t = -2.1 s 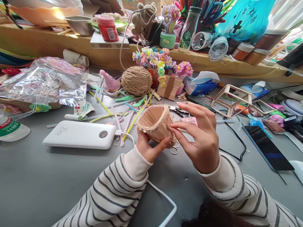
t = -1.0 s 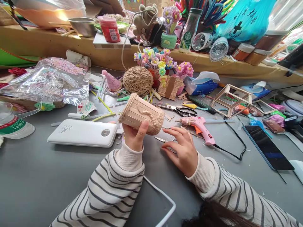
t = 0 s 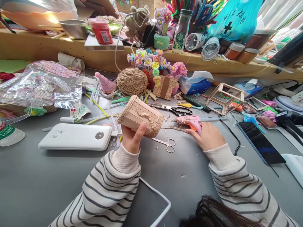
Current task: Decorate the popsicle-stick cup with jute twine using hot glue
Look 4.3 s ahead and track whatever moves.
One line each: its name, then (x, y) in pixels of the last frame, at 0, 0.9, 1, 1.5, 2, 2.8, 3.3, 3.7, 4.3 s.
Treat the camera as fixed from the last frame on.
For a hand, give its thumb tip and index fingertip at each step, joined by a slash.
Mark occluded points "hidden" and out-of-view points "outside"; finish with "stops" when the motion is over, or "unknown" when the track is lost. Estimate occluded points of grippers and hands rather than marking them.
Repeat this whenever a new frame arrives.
popsicle-stick cup with twine trim: (141, 117) (158, 128) (161, 130) (163, 133) stops
pink hot glue gun: (192, 123) (208, 111) (206, 113) (199, 117) (199, 116) (201, 117) (202, 116) (203, 116) (205, 116)
left hand: (144, 123)/(132, 109) (156, 133)/(153, 118) (160, 136)/(156, 119) (163, 140)/(158, 118) stops
right hand: (185, 129)/(198, 129) (201, 119)/(207, 119) (201, 121)/(206, 121) (195, 126)/(202, 123) (194, 126)/(200, 123) (195, 125)/(204, 124) (196, 125)/(204, 127) stops

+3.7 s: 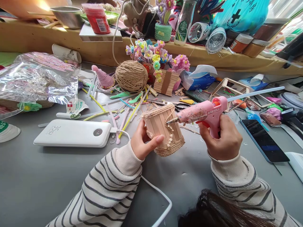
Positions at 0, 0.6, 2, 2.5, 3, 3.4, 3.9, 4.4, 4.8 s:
pink hot glue gun: (206, 113) (209, 113) (217, 115) (218, 115) (218, 114) (215, 114) (219, 116) (222, 115) (224, 106)
left hand: (162, 137)/(158, 116) (162, 136)/(158, 117) (162, 135)/(157, 116) (161, 134)/(157, 116) (161, 135)/(158, 116) (162, 134)/(158, 116) (162, 134)/(157, 116) (162, 133)/(157, 118) (152, 137)/(158, 117)
right hand: (200, 123)/(208, 124) (201, 122)/(208, 123) (204, 124)/(220, 113) (203, 123)/(217, 116) (204, 124)/(217, 114) (204, 124)/(216, 112) (204, 125)/(224, 110) (205, 125)/(235, 107) (211, 115)/(223, 110)

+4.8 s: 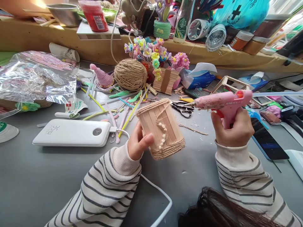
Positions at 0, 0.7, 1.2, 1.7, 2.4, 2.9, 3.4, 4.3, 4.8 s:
popsicle-stick cup with twine trim: (160, 129) (165, 136) (167, 140) (168, 140) (172, 147) (122, 113) (111, 110) (139, 113) (140, 114)
pink hot glue gun: (224, 103) (203, 118) stops
left hand: (151, 136)/(157, 116) (153, 138)/(161, 119) (159, 142)/(165, 120) (158, 143)/(164, 121) (163, 153)/(170, 125) (90, 107)/(111, 93) (86, 106)/(115, 95) (125, 115)/(133, 105) (126, 114)/(129, 101)
right hand: (211, 113)/(223, 108) (204, 114)/(203, 113) (183, 126)/(181, 130) (181, 124)/(180, 126) (199, 105)/(193, 105) (202, 102)/(202, 102) (187, 112)/(187, 114) (160, 144)/(158, 145) (160, 145)/(157, 145)

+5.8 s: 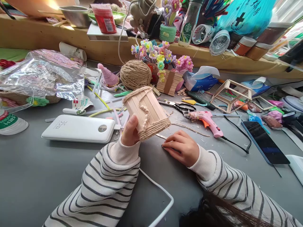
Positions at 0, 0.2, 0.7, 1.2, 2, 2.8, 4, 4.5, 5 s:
popsicle-stick cup with twine trim: (146, 113) (147, 113) (147, 113) (148, 114) (161, 127) stops
small white bead: (162, 147) (162, 147) (162, 147) (168, 138) (170, 119) (168, 120) stops
left hand: (135, 113)/(143, 101) (135, 113)/(142, 101) (136, 113)/(146, 101) (138, 114)/(147, 103) (159, 134)/(157, 109) (162, 135)/(158, 110) (161, 132)/(156, 109) (162, 133)/(158, 109) (162, 133)/(158, 109)
right hand: (166, 148)/(162, 146) (166, 147)/(163, 146) (165, 147)/(162, 147) (172, 141)/(169, 139) (175, 127)/(172, 121) (172, 130)/(170, 124) (176, 130)/(168, 121) (181, 124)/(170, 119) (179, 126)/(170, 121)

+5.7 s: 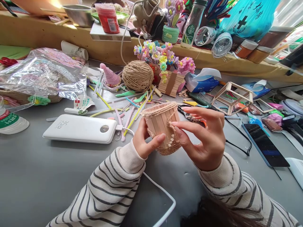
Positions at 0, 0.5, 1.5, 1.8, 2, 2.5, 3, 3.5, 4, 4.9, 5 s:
popsicle-stick cup with twine trim: (162, 128) (162, 128) (160, 123) (159, 123) (159, 123) (160, 124) (156, 121) (156, 122) (156, 122) (164, 133) (165, 135)
small white bead: (170, 123) (170, 124) hidden hidden hidden hidden hidden hidden hidden (164, 127) (164, 127)
left hand: (166, 135)/(161, 111) (166, 135)/(161, 111) (167, 140)/(153, 111) (168, 139)/(154, 111) (168, 140)/(154, 111) (169, 140)/(156, 113) (161, 137)/(150, 108) stops
right hand: (178, 130)/(173, 125) (176, 131)/(174, 126) (178, 127)/(176, 126) (178, 127)/(176, 126) (178, 127)/(176, 126) (177, 128)/(176, 126) (169, 147)/(167, 121) (163, 153)/(164, 123) (162, 151)/(163, 123) (182, 153)/(170, 129) (181, 153)/(170, 130)

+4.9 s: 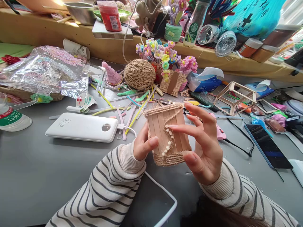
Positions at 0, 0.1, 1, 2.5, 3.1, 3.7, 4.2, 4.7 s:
popsicle-stick cup with twine trim: (166, 133) (167, 134) (159, 122) (160, 122) (175, 146) stops
right hand: (185, 153)/(173, 129) (184, 153)/(172, 129) (167, 160)/(166, 121) (170, 151)/(169, 122) (195, 127)/(190, 128) (199, 133)/(192, 136) (191, 128)/(186, 129) (187, 130)/(182, 130)

